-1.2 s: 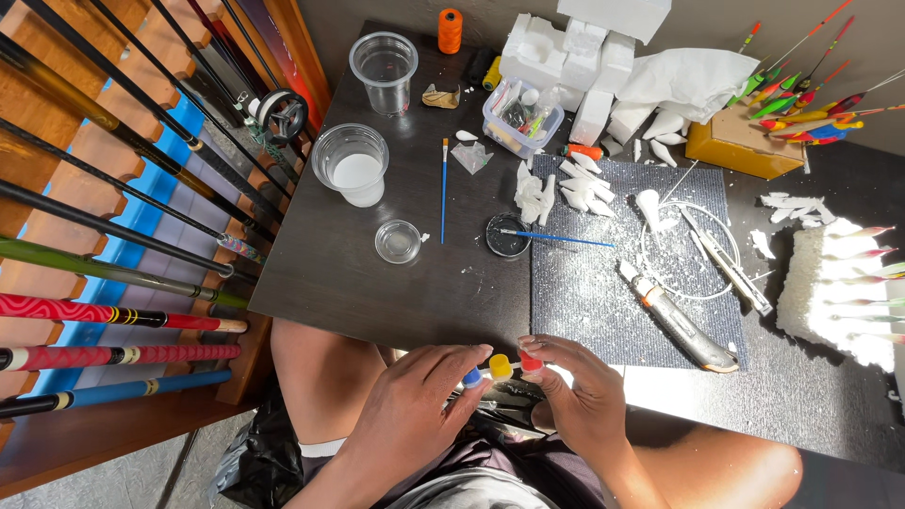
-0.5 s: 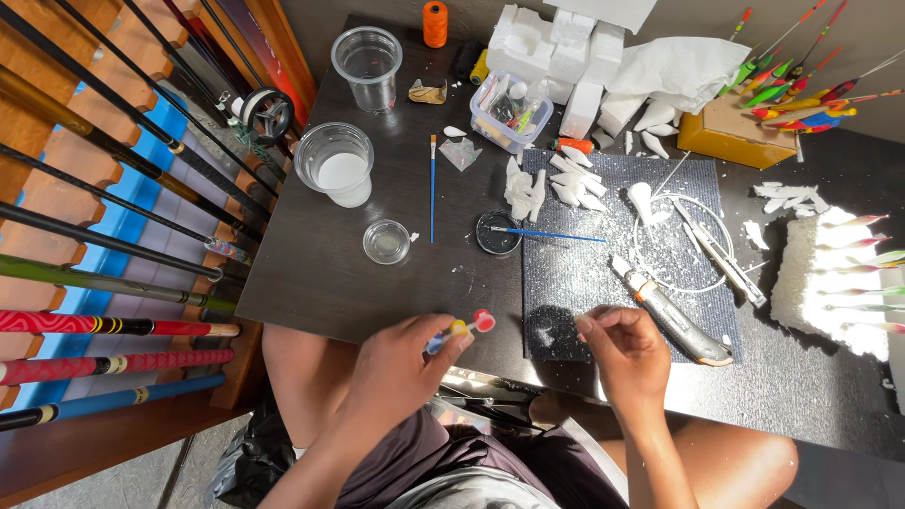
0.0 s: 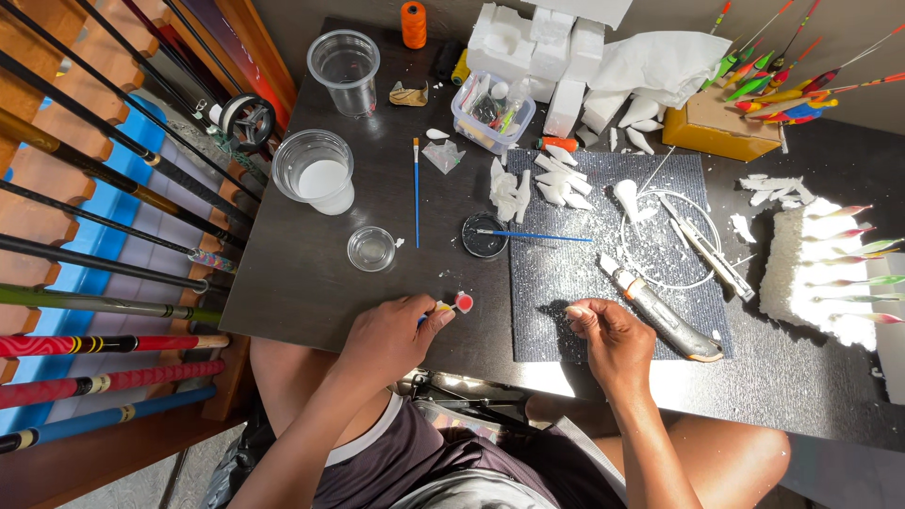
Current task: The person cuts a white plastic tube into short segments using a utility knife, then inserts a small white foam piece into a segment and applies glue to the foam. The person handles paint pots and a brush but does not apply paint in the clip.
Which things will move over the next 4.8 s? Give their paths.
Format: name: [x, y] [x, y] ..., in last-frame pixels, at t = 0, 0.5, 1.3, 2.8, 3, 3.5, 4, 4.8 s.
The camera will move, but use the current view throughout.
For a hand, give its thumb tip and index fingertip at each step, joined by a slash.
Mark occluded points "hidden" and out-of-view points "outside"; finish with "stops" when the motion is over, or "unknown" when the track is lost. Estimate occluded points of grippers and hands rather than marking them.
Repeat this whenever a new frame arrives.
strip of blue, yellow and red paint pots: [444, 308] [447, 308] [447, 303] [465, 304] stops
slim metal utility knife: [713, 254] [713, 254] [713, 254] [713, 254] [713, 254] [694, 234] [716, 239] [576, 360]
left hand: [447, 315]/[433, 319] [451, 314]/[435, 317] [455, 317]/[445, 298] [468, 313]/[464, 296] [469, 314]/[465, 294] [469, 315]/[464, 291] [465, 322]/[458, 287] [465, 319]/[459, 298]
right hand: [574, 305]/[575, 312] [570, 296]/[582, 295] [573, 295]/[575, 310] [573, 298]/[575, 300] [572, 302]/[582, 305] [709, 252]/[719, 239] [717, 255]/[730, 247] [584, 382]/[572, 367]

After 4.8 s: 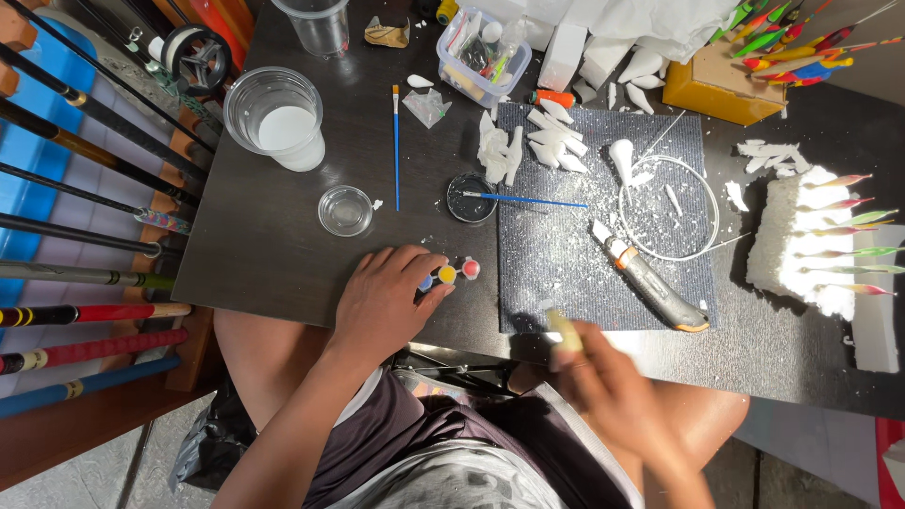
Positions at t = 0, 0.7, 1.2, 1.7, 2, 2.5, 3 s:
slim metal utility knife: [564, 331] [474, 314] [474, 313] [473, 313] [474, 314] [474, 311] [474, 303]
right hand: [572, 353]/[559, 338] [484, 358]/[488, 305] [490, 361]/[487, 306] [491, 360]/[486, 305] [493, 364]/[487, 306] [490, 361]/[488, 304] [492, 357]/[485, 296]

